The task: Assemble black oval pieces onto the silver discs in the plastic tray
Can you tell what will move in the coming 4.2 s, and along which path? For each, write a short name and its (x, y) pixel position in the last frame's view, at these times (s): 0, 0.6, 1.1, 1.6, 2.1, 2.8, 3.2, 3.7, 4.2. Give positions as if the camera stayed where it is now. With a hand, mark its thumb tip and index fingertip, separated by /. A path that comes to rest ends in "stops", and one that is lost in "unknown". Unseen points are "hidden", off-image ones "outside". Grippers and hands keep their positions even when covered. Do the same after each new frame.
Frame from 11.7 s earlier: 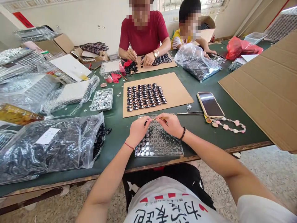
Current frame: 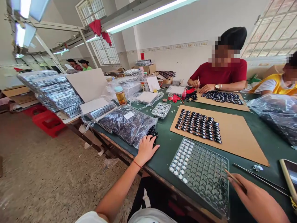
thin wooden stick tool: (235, 180) (219, 172) (234, 150) (231, 150) (232, 147) (232, 154) (222, 156) (218, 155) (221, 150)
handful of black oval pieces: (153, 133) (157, 139) (158, 141) (156, 140) (187, 140) hidden hidden hidden hidden
black oval piece: hidden hidden hidden hidden (198, 135) (199, 147) (200, 150) (200, 149) (202, 151)
left hand: (159, 145)/(157, 137) (158, 144)/(158, 143) (159, 144)/(158, 143) (160, 131)/(160, 133) (199, 136)/(202, 132) (202, 150)/(202, 150) (205, 156)/(204, 152) (205, 155)/(204, 151) (208, 156)/(206, 153)
right hand: (230, 180)/(228, 182) (221, 176)/(219, 172) (223, 152)/(225, 156) (237, 142)/(224, 145) (232, 142)/(220, 144) (226, 149)/(215, 150) (216, 151)/(210, 153) (212, 151)/(209, 154) (225, 141)/(219, 152)

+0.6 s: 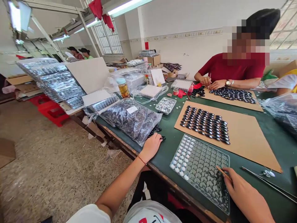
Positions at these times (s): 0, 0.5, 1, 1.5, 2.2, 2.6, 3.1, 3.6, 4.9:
thin wooden stick tool: (224, 173) (246, 154) (243, 154) (244, 151) (245, 158) (233, 159) (228, 158) (231, 153) hidden
handful of black oval pieces: (160, 136) (161, 138) (160, 137) (194, 140) hidden hidden hidden hidden (184, 137)
black oval piece: hidden hidden hidden (205, 135) (206, 148) (206, 150) (206, 150) (209, 152) hidden
left hand: (162, 141)/(161, 140) (163, 141)/(161, 140) (165, 129)/(164, 130) (208, 136)/(211, 132) (209, 151)/(208, 150) (212, 157)/(211, 152) (212, 156)/(210, 151) (215, 157)/(213, 154) (190, 138)/(189, 129)
right hand: (226, 177)/(223, 173) (233, 154)/(235, 159) (251, 145)/(236, 148) (246, 146)/(230, 147) (239, 153)/(225, 152) (226, 154)/(219, 155) (222, 154)/(218, 156) (237, 143)/(229, 154) (229, 117)/(228, 117)

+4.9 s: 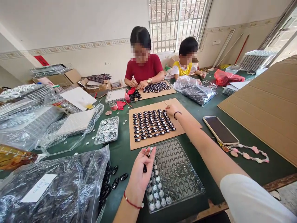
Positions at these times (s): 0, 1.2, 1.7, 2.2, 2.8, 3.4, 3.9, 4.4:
thin wooden stick tool: hidden (152, 136) (172, 145) (175, 151) (181, 144) (177, 152) (178, 154) (182, 147)
handful of black oval pieces: (145, 167) (135, 159) hidden hidden hidden hidden hidden hidden
left hand: (151, 161)/(145, 150) (133, 143)/(136, 144) (161, 152)/(161, 149) (162, 153)/(162, 156) (166, 154)/(164, 155) (168, 158)/(165, 152) (169, 158)/(168, 153) (170, 157)/(166, 150)
right hand: (166, 111)/(165, 110) (146, 140)/(149, 144) (165, 147)/(165, 150) (169, 152)/(167, 154) (175, 144)/(174, 148) (172, 153)/(171, 156) (172, 155)/(171, 157) (180, 145)/(175, 149)

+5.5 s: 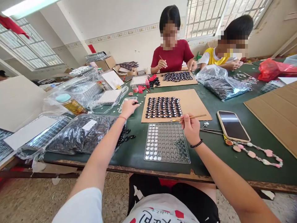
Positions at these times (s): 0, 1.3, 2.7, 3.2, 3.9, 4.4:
thin wooden stick tool: (189, 118) (169, 132) (182, 98) (177, 93) (163, 122) (172, 122)
black oval piece: (136, 103) (161, 128) hidden hidden hidden hidden
left hand: (140, 106)/(139, 103) (164, 129)/(166, 128) (140, 119)/(140, 118) (140, 115)/(141, 112) (144, 114)/(146, 116) unknown
right hand: (186, 115)/(181, 119) (165, 131)/(165, 133) (177, 104)/(177, 103) (178, 95)/(178, 96) (158, 124)/(158, 127) (168, 123)/(166, 123)

